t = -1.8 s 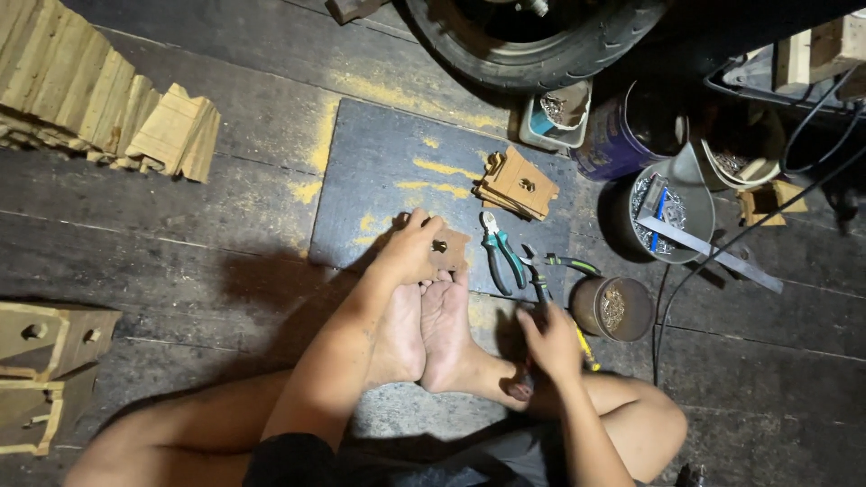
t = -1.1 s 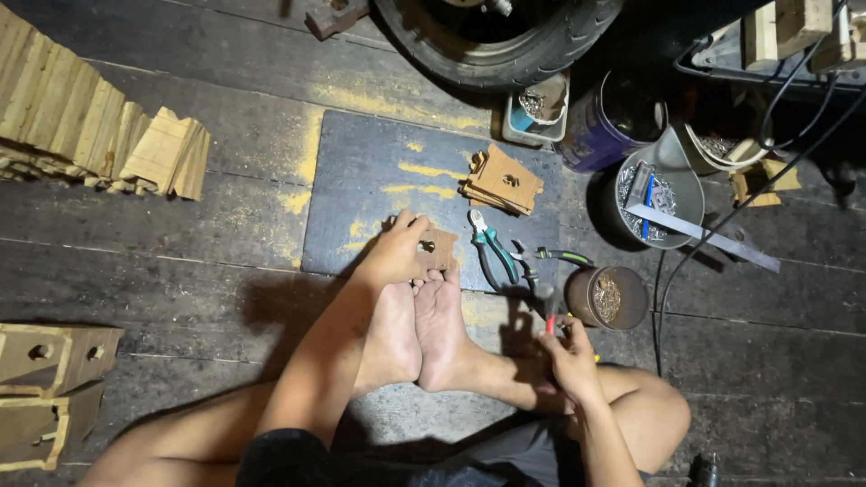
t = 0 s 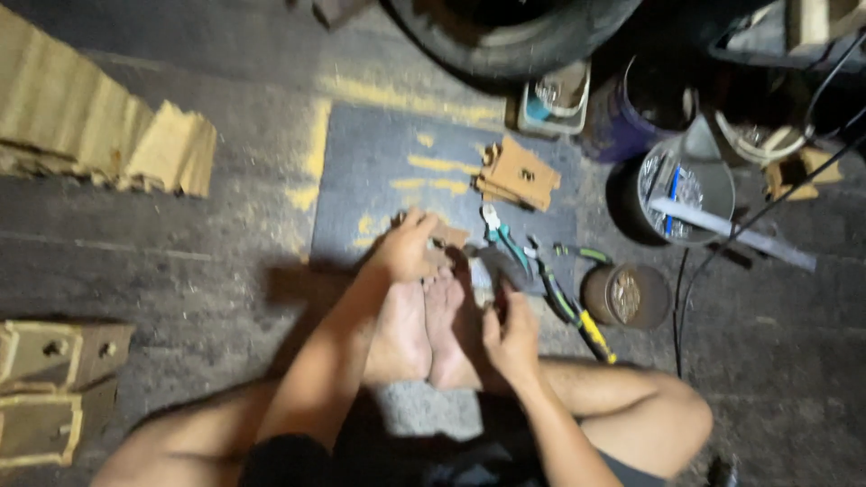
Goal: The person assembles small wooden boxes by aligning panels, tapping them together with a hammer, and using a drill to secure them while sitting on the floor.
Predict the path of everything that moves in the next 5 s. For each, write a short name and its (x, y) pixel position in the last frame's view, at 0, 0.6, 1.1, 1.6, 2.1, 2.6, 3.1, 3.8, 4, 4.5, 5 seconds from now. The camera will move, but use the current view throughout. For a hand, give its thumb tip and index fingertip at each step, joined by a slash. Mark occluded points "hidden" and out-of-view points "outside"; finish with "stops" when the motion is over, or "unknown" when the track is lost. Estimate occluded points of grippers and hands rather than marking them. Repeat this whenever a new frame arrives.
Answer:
claw hammer with red and black handle: (492, 295) (504, 300) (493, 301) (494, 301) (477, 292) (529, 320) (527, 323) stops
left hand: (437, 280)/(441, 238) (439, 278)/(441, 235) (439, 275)/(445, 234) (433, 277)/(441, 231) (433, 271)/(442, 229) (417, 274)/(430, 222) (405, 261)/(405, 252) (411, 261)/(404, 256) (409, 264)/(402, 255) (405, 267)/(404, 255) (404, 255)/(403, 242)
right hand: (484, 312)/(495, 289) (482, 315)/(493, 290) (477, 326)/(484, 315) (476, 318)/(482, 302) (480, 319)/(485, 299) (512, 303)/(536, 270) (447, 274)/(470, 222) (627, 300)/(625, 294) (622, 300)/(623, 300) (632, 287)/(638, 284) (490, 268)/(486, 259)

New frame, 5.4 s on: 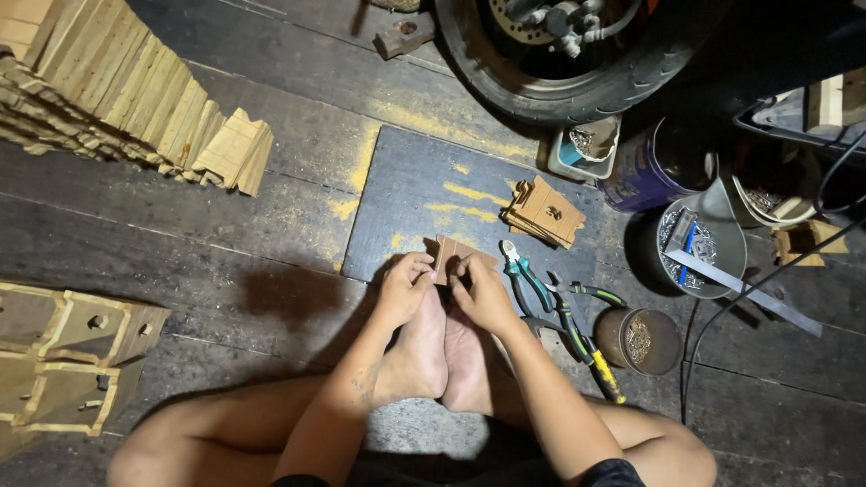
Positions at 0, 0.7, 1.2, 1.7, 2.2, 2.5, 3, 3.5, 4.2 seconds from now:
claw hammer with red and black handle: (536, 338) (536, 338) (537, 355) (534, 346) (488, 324) (490, 327) (486, 316) (491, 320) (482, 323)
right hand: (452, 280)/(460, 274) (448, 289)/(454, 283) (523, 348)/(552, 335) (516, 366)/(534, 343) (467, 334)/(482, 317) (468, 333)/(482, 323) (466, 329)/(479, 322) stops

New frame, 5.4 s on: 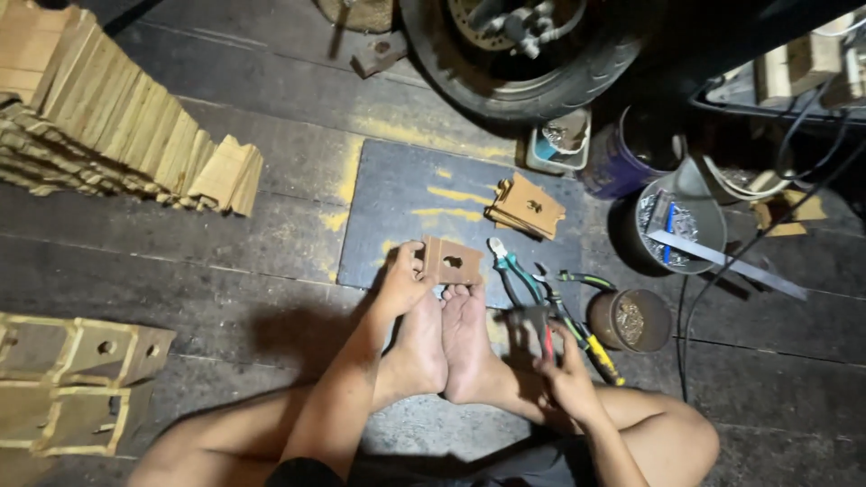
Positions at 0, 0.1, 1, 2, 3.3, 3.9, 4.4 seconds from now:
claw hammer with red and black handle: (547, 341) (550, 365) (534, 366) hidden (527, 353) (503, 310) (490, 317)
left hand: (434, 274)/(419, 243) (437, 274)/(422, 241) (449, 250)/(427, 246) stops
right hand: (539, 360)/(548, 321) (543, 375)/(546, 337) (624, 308)/(623, 306) (460, 272)/(463, 273) (526, 360)/(527, 343) (484, 321)/(493, 312) (485, 323)/(490, 306)

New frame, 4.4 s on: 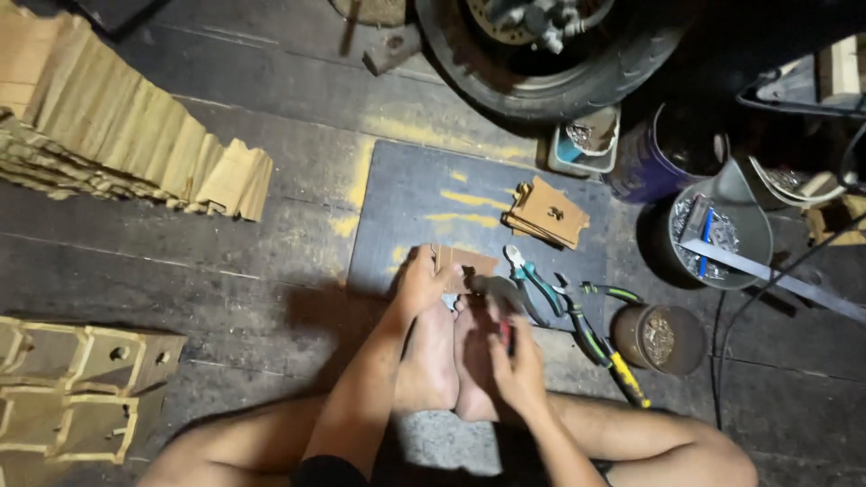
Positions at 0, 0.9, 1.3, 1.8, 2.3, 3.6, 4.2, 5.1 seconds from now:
brown wooden box piece with hole: (464, 266) (463, 255) (461, 261) (460, 268) (463, 256) (353, 301) (290, 282) (371, 226)
light wooden panel: (231, 177) (231, 177) (231, 177) (231, 177) (231, 177) (231, 177) (215, 183) (438, 245)
left hand: (459, 257)/(436, 248) (457, 256)/(439, 252) (462, 258)/(439, 248) (455, 258)/(437, 249) (460, 261)/(434, 245) (365, 323)/(323, 282) (315, 304)/(272, 288) (385, 265)/(373, 248)
right hand: (497, 334)/(503, 316) (496, 336)/(500, 334) (487, 334)/(493, 325) (496, 334)/(498, 321) (503, 345)/(507, 310) (381, 285)/(386, 270) (234, 182)/(210, 170) (446, 246)/(461, 232)

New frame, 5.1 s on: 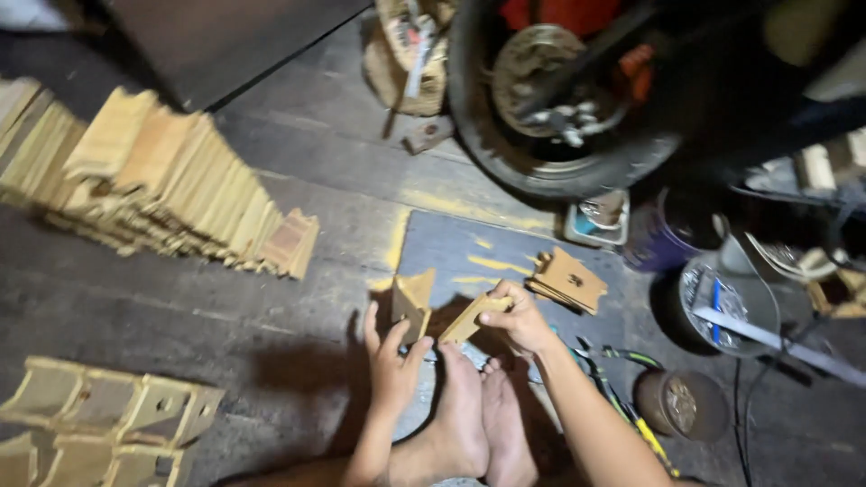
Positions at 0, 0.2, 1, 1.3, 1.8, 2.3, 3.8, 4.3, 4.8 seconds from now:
brown wooden box piece with hole: (411, 304) (480, 306) (493, 325) (493, 324) (488, 326) (490, 328) (496, 327) stops
light wooden panel: (474, 317) (506, 321) (508, 347) (502, 348) hidden hidden hidden hidden hidden
left hand: (429, 339)/(414, 325) (487, 344)/(471, 321) (479, 342)/(484, 337) (479, 348)/(479, 311) (476, 353)/(461, 321) (473, 357)/(466, 332) (499, 340)/(500, 337) (507, 351)/(501, 344) (506, 351)/(497, 347)
right hand: (481, 317)/(493, 302) (500, 331)/(517, 316) (518, 349)/(526, 345) (518, 348)/(527, 346) (520, 352)/(529, 344) (524, 349)/(529, 340) (527, 349)/(532, 344) (593, 339)/(604, 333) (681, 382)/(685, 377)

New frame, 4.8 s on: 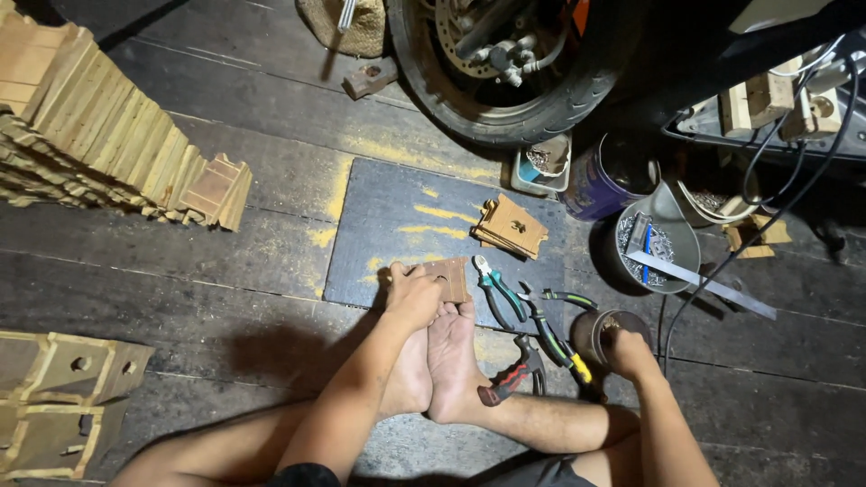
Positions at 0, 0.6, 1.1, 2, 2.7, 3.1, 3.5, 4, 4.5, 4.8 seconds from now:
right hand: (602, 347)/(606, 343) (604, 343)/(606, 345) (606, 344)/(610, 345) (603, 339)/(605, 336) (516, 303)/(515, 290) (473, 301)/(473, 278) (469, 296)/(461, 278) (466, 297)/(457, 278) (468, 315)/(489, 300) (504, 370)/(529, 347)

